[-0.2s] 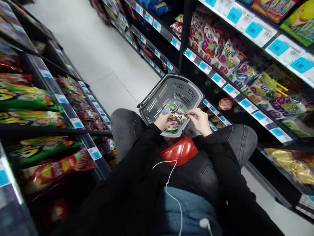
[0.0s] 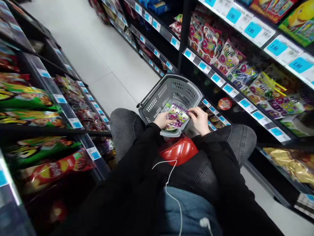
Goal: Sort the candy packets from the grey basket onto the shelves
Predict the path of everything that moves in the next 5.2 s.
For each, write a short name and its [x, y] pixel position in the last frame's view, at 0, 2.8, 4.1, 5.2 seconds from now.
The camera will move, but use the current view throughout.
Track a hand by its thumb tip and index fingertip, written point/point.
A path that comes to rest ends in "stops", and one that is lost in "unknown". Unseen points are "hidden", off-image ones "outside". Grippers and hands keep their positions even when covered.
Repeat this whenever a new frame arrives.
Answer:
left hand: [176, 121]/[173, 117] [165, 127]/[164, 125] [159, 107]/[159, 97] [165, 109]/[168, 107]
right hand: [189, 112]/[187, 113] [268, 112]/[269, 103] [181, 98]/[176, 100] [179, 109]/[178, 107]

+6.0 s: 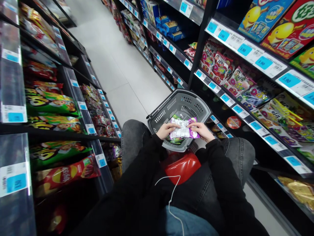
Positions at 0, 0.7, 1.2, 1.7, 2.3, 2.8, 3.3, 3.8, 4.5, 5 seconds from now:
left hand: [176, 129]/[180, 129] [175, 127]/[180, 129] [177, 125]/[173, 126] [178, 131]/[174, 128] [180, 129]/[179, 123] [176, 124]/[176, 123] [172, 121]/[174, 122] [174, 122]/[180, 124] [183, 137]/[183, 133] [172, 124]/[176, 121]
right hand: [191, 130]/[188, 128] [187, 128]/[188, 130] [182, 128]/[185, 128] [188, 128]/[187, 128] [189, 125]/[190, 121] [191, 121]/[190, 119] [188, 124]/[187, 121] [190, 125]/[190, 121] [188, 129]/[190, 129] [194, 124]/[196, 120]

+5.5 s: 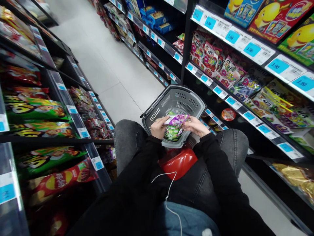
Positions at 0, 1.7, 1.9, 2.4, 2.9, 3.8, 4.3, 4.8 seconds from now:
purple grape candy packet: hidden hidden hidden [219, 132] [178, 121] [176, 123] stops
left hand: [168, 122]/[169, 117] [171, 136]/[169, 131] [171, 136]/[169, 132] [179, 125]/[185, 126] [173, 123]/[171, 111] [173, 124]/[169, 124] [171, 122]/[167, 123] [167, 120]/[168, 120]
right hand: [181, 124]/[181, 118] [306, 119]/outside outside [236, 129]/[231, 128] [191, 120]/[184, 112] [183, 124]/[178, 124] [178, 121]/[180, 123] [176, 124]/[176, 125]

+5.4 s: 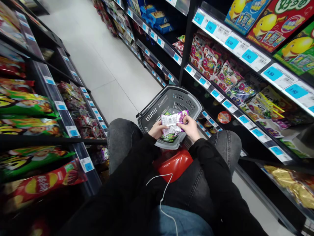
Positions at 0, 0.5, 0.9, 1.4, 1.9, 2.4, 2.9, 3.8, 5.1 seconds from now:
purple grape candy packet: [175, 121] [174, 123] [175, 123] [176, 125] [168, 137] [178, 129] [179, 126] [174, 119] [175, 122]
left hand: [169, 127]/[170, 120] [173, 128]/[173, 123] [171, 125]/[173, 122] [162, 116]/[177, 126] unknown
right hand: [178, 124]/[184, 124] [183, 122]/[184, 117] [186, 119]/[186, 113] [186, 117]/[185, 119] [183, 124]/[180, 125] [182, 121]/[183, 121] [186, 118]/[187, 119] [173, 127]/[176, 127] [295, 123]/[299, 123]

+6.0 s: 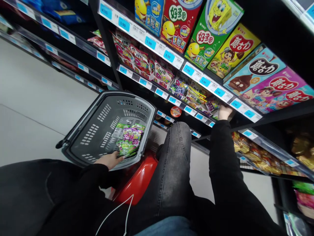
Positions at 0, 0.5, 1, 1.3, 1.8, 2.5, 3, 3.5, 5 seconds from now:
purple grape candy packet: hidden [220, 122] [137, 152] [132, 148] [127, 136] [128, 139] [125, 139] [125, 137] [122, 136]
left hand: [124, 155]/[119, 155] [127, 155]/[124, 154] [108, 147]/[136, 145] [119, 150]/[132, 136] [116, 146]/[116, 132] [118, 147]/[116, 141] [119, 147]/[111, 147] [117, 144]/[108, 146] [111, 144]/[107, 144]
right hand: [222, 100]/[221, 100] [224, 127]/[227, 126] [140, 140]/[146, 133] [135, 139]/[141, 134] [132, 133]/[129, 127] [132, 137]/[131, 136] [130, 139]/[127, 139] [127, 137]/[131, 136] [138, 129]/[134, 133]

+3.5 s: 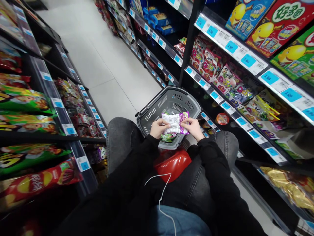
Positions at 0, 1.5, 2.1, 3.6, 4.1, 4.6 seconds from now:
left hand: [172, 126]/[165, 125] [168, 125]/[166, 123] [164, 117]/[163, 116] [168, 141]/[167, 139] stops
right hand: [180, 124]/[181, 124] [190, 121]/[186, 123] [181, 123]/[185, 121] [197, 113]/[195, 114] [302, 118]/[297, 121] [306, 129]/[302, 127]

